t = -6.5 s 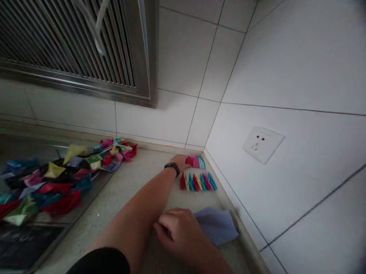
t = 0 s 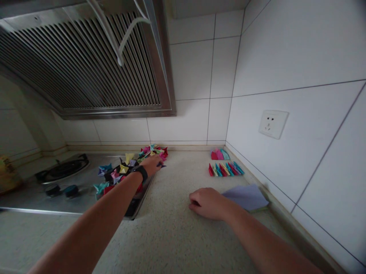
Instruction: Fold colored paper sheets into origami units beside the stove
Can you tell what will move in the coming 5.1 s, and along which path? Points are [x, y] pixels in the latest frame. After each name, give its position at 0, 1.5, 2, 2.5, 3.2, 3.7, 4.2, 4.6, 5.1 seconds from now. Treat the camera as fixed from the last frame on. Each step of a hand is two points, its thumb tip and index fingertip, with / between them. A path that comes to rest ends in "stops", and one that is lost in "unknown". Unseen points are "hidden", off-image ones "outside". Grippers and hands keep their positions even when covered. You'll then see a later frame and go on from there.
right hand: [192, 205]/[195, 205] [198, 182]/[196, 179] [198, 179]/[197, 179] [194, 186]/[197, 184] [195, 185]/[197, 186] [193, 185]/[197, 187] [193, 187]/[196, 189] [193, 186]/[196, 189] [192, 185]/[193, 185]

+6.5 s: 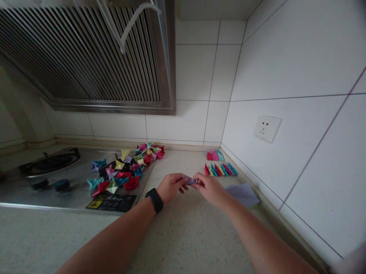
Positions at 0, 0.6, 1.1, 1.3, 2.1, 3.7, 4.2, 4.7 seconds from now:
small purple origami piece: [190, 181] [188, 176] [198, 167] [200, 168] [203, 167] stops
left hand: [189, 180]/[192, 183] [182, 172]/[185, 174] [182, 171]/[183, 168] [186, 176]/[187, 174] [189, 182]/[191, 183] unknown
right hand: [192, 185]/[194, 185] [196, 182]/[194, 180] [195, 185]/[196, 175] [196, 184]/[200, 179] [196, 181]/[202, 176] [185, 205]/[188, 203] stops

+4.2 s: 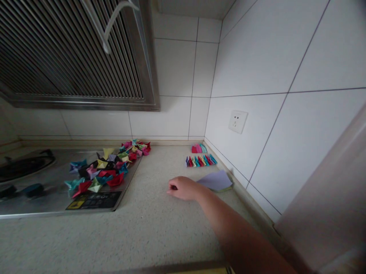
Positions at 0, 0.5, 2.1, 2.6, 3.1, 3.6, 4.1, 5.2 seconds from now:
magenta origami piece: hidden [128, 144] [128, 144] [125, 137] hidden hidden hidden hidden
pink folded paper piece: hidden hidden hidden hidden hidden [134, 140] [122, 131] [128, 140]
right hand: [170, 194]/[173, 192] [171, 194]/[173, 193] [172, 191]/[172, 191] [171, 189]/[172, 191] [170, 188]/[172, 190] [172, 188]/[173, 190] [170, 187]/[172, 189] [170, 183]/[172, 187]

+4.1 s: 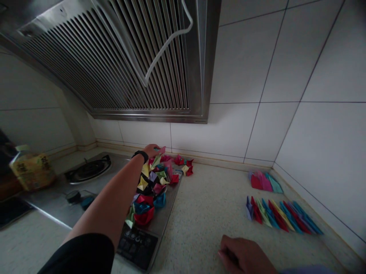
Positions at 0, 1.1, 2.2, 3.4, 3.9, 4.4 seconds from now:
light green paper airplane: [156, 161] [156, 161] [156, 161] [277, 262] [269, 246] [242, 238]
pink folded paper piece: [161, 151] [167, 167] stops
left hand: [160, 154]/[160, 150] [157, 172]/[158, 165] [151, 159]/[149, 160] [241, 250]/[247, 232] [233, 236]/[246, 237] [237, 245]/[238, 235]

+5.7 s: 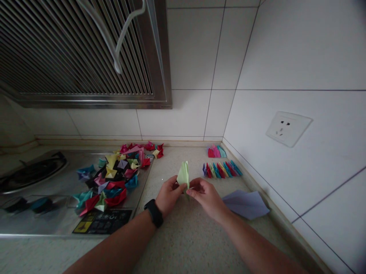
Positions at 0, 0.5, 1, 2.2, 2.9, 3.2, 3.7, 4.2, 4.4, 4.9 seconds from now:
light green paper airplane: [184, 176] [183, 177] [182, 178] [183, 175] [186, 176] [184, 173] [175, 175] [176, 178] [176, 174] [183, 181]
right hand: [188, 190]/[189, 186] [189, 191]/[188, 185] [190, 192]/[189, 187] [189, 188]/[190, 183] [192, 185]/[191, 188] [191, 187]/[190, 185] [192, 191]/[186, 185] [193, 194]/[187, 187] [193, 195]/[188, 185] [213, 189]/[208, 185]

